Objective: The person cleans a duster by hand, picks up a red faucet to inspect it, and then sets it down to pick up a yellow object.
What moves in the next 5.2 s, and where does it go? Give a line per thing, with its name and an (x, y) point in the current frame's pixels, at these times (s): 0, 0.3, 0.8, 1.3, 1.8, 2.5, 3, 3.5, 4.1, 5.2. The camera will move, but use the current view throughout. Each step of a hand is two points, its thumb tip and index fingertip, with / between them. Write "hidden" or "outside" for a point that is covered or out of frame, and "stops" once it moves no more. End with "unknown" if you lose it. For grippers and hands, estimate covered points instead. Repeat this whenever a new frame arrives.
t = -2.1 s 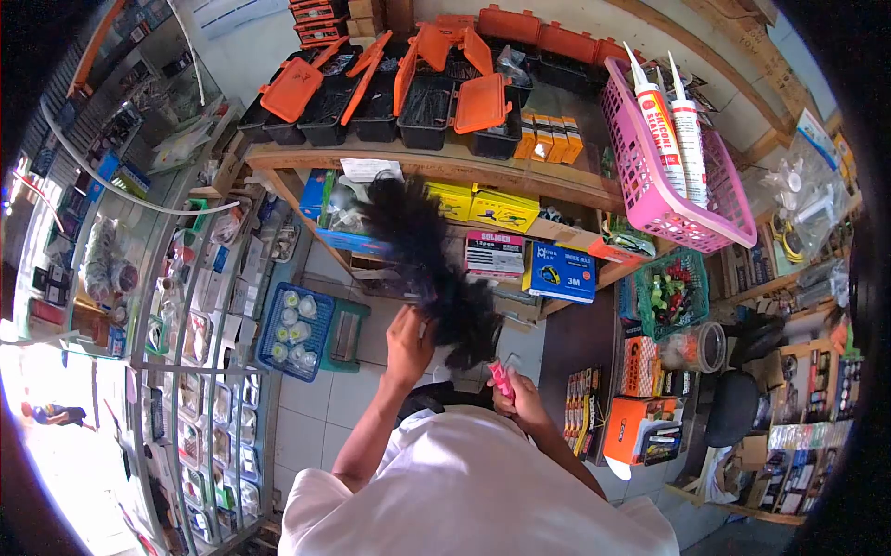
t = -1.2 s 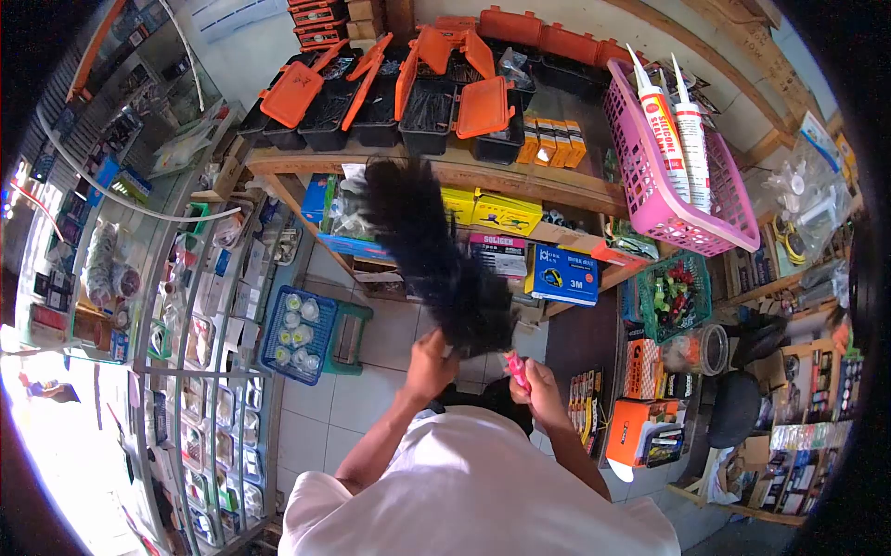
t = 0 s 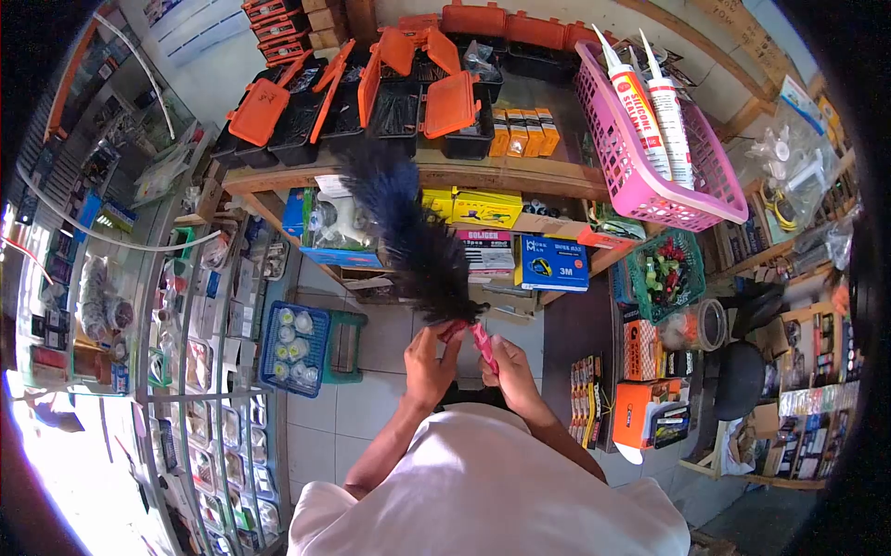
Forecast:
black feather duster with pink handle: (418, 250) (409, 244) (398, 249) (405, 300) (410, 296) (405, 245) (407, 254) (397, 270) (398, 278) (398, 305)
red plastic faucet: (452, 329) (433, 321) (408, 304) hidden hidden (428, 319) (415, 306) hidden hidden hidden
left hand: (459, 334)/(451, 327) (446, 322)/(438, 317) (422, 305)/(418, 301) (337, 266)/(332, 261) (355, 273)/(348, 268) (436, 320)/(429, 312) (413, 313)/(409, 302) (394, 307)/(389, 299) (388, 307)/(381, 305) (365, 302)/(380, 301)
right hand: (499, 337)/(477, 351) (484, 351)/(489, 343) (479, 361)/(496, 348) (493, 385)/(503, 374) (510, 363)/(487, 375) (498, 337)/(473, 362) (502, 353)/(477, 374) (496, 361)/(489, 357) (492, 366)/(495, 350) (506, 363)/(495, 356)

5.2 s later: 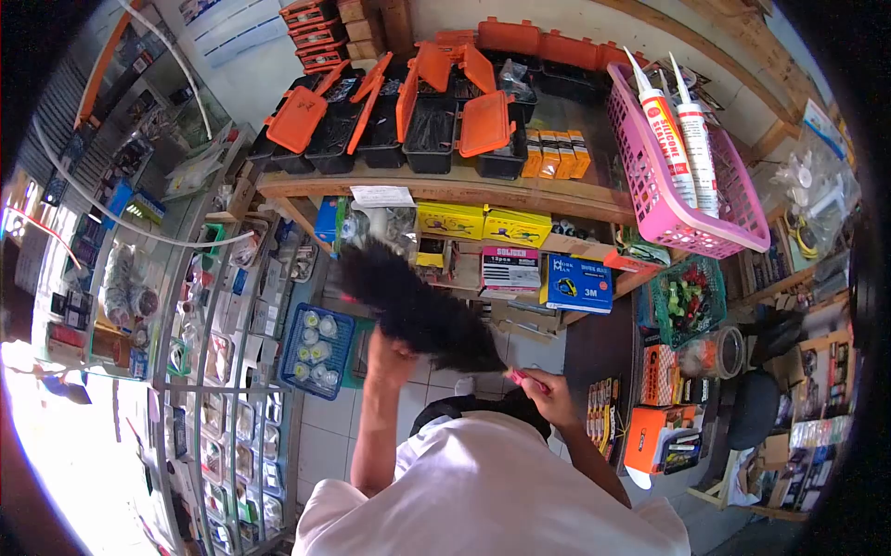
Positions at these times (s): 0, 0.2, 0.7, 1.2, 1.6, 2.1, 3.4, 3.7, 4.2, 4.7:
black feather duster with pink handle: (425, 317) (420, 323) (450, 308) (614, 170) (624, 177) (643, 231) stops
red plastic faucet: hidden hidden (404, 319) (470, 331) (506, 343) (578, 309) hidden hidden hidden (602, 235)
open brown cardboard box: (578, 238) (578, 238) (578, 238) (578, 238) (578, 238) (578, 238) (569, 239) (579, 243) (584, 258) (587, 261)
left hand: (393, 312)/(408, 312) (395, 320)/(409, 310) (387, 315)/(406, 336) (438, 316)/(452, 336) (479, 322)/(482, 345) (558, 279)/(553, 287) (569, 255)/(573, 242) (567, 246)/(567, 240) (568, 266)/(569, 263) (588, 257)/(587, 248)
right hand: (525, 380)/(516, 373) (524, 384)/(514, 377) (548, 373)/(539, 364) (628, 261)/(616, 253) (654, 258)/(633, 242) (564, 320)/(562, 311) (557, 217)/(558, 205) (606, 285)/(615, 267) (590, 322)/(594, 314) (593, 279)/(606, 291)

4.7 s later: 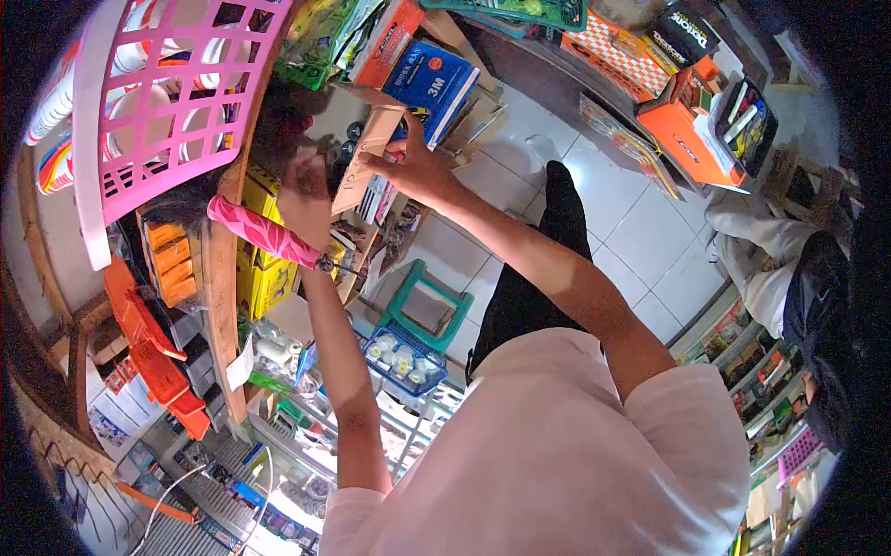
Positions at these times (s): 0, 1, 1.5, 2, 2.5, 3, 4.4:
black feather duster with pink handle: (192, 203) (192, 203) (192, 203) (192, 203) (192, 203) (150, 268) (370, 339)
red plastic faucet: hidden outside outside (505, 101) (410, 314) (355, 378) hidden
left hand: (322, 160)/(313, 152) (333, 193)/(316, 180) (400, 256)/(389, 244) (467, 258)/(466, 237) (417, 342)/(444, 345) (374, 392)/(395, 385) (384, 358)/(363, 347)
right hand: (358, 163)/(409, 109) outside outside (550, 91)/(535, 90) (397, 259)/(396, 226) (223, 287)/(231, 269) (490, 340)/(490, 323)

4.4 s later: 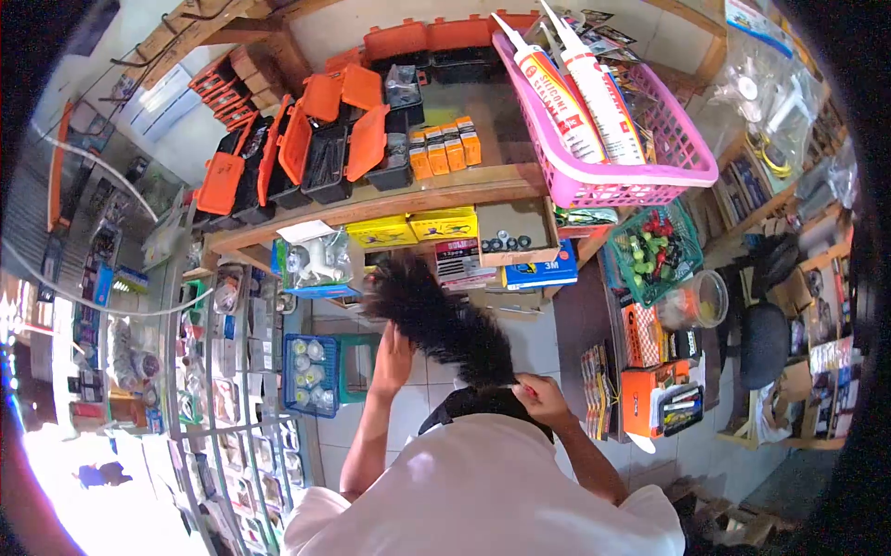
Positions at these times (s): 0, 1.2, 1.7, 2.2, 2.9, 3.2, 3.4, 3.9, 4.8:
black feather duster with pink handle: (448, 327) (458, 292) (440, 306) (450, 313) (474, 337) (486, 341) (461, 338) (457, 322) (461, 285)
red plastic faucet: hidden (502, 316) (497, 331) (485, 329) (426, 296) (364, 293) hidden hidden hidden
left hand: (419, 347)/(418, 328) (489, 351)/(494, 343) (474, 363)/(478, 356) (472, 368)/(476, 354) (432, 327)/(429, 327) (379, 314)/(384, 320) (421, 329)/(438, 337) (432, 324)/(443, 337) (427, 311)/(439, 328)
right hand: (515, 386)/(517, 380) (532, 368)/(534, 367) (525, 377)/(528, 372) (540, 371)/(541, 364) (551, 381)/(553, 375) (571, 393)/(580, 393) (541, 381)/(551, 383) (543, 372)/(550, 373) (540, 359)/(551, 366)

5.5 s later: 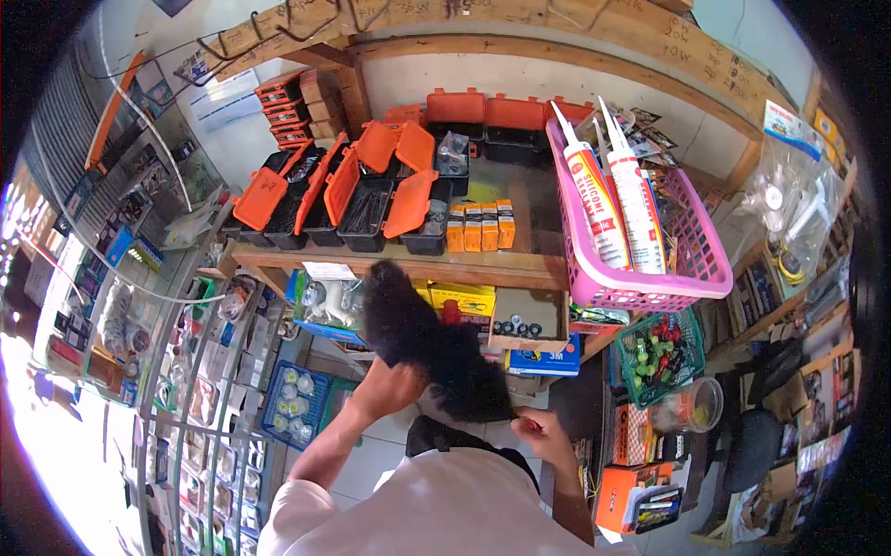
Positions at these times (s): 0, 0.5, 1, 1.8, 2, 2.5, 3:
black feather duster with pink handle: (439, 350) (430, 315) (413, 351) (454, 355) (462, 341) (539, 238) (542, 243)
red plastic faucet: (450, 313) (386, 334) (362, 392) (395, 383) (390, 364) (400, 386) (415, 397)
left hand: (425, 373)/(418, 371) (378, 344)/(371, 335) (323, 358)/(325, 354) (362, 336)/(369, 332) (356, 332)/(363, 324) (369, 364)/(381, 353) (410, 401)/(415, 392)
right hand: (514, 423)/(527, 427) (497, 410)/(509, 410) (492, 431)/(502, 437) (524, 444)/(528, 445) (526, 445)/(529, 447) (550, 320)/(550, 296) (553, 298)/(546, 281)

